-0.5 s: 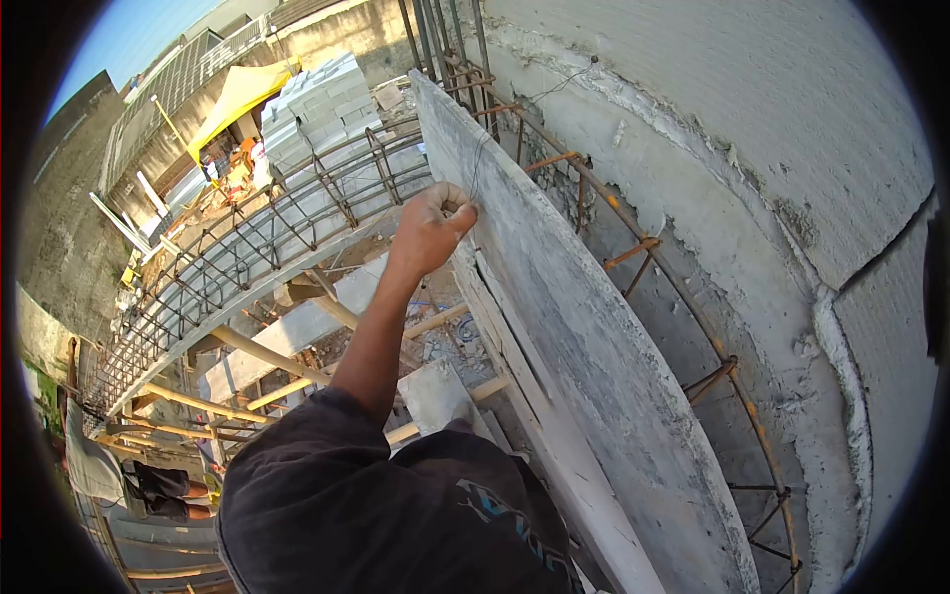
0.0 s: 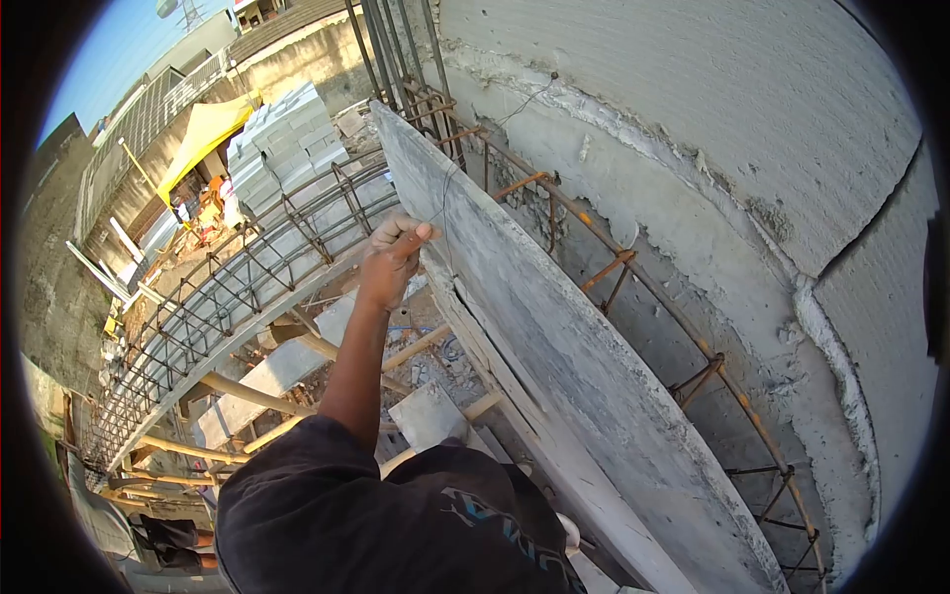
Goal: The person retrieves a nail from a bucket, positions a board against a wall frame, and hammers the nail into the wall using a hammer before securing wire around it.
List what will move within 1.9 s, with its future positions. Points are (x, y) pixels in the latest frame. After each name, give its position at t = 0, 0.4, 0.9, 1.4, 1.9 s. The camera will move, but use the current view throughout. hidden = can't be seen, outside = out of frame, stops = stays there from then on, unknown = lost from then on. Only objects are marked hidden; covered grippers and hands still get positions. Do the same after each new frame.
claw hammer with wooden handle: hidden hidden (488, 395) (445, 320) (441, 320)

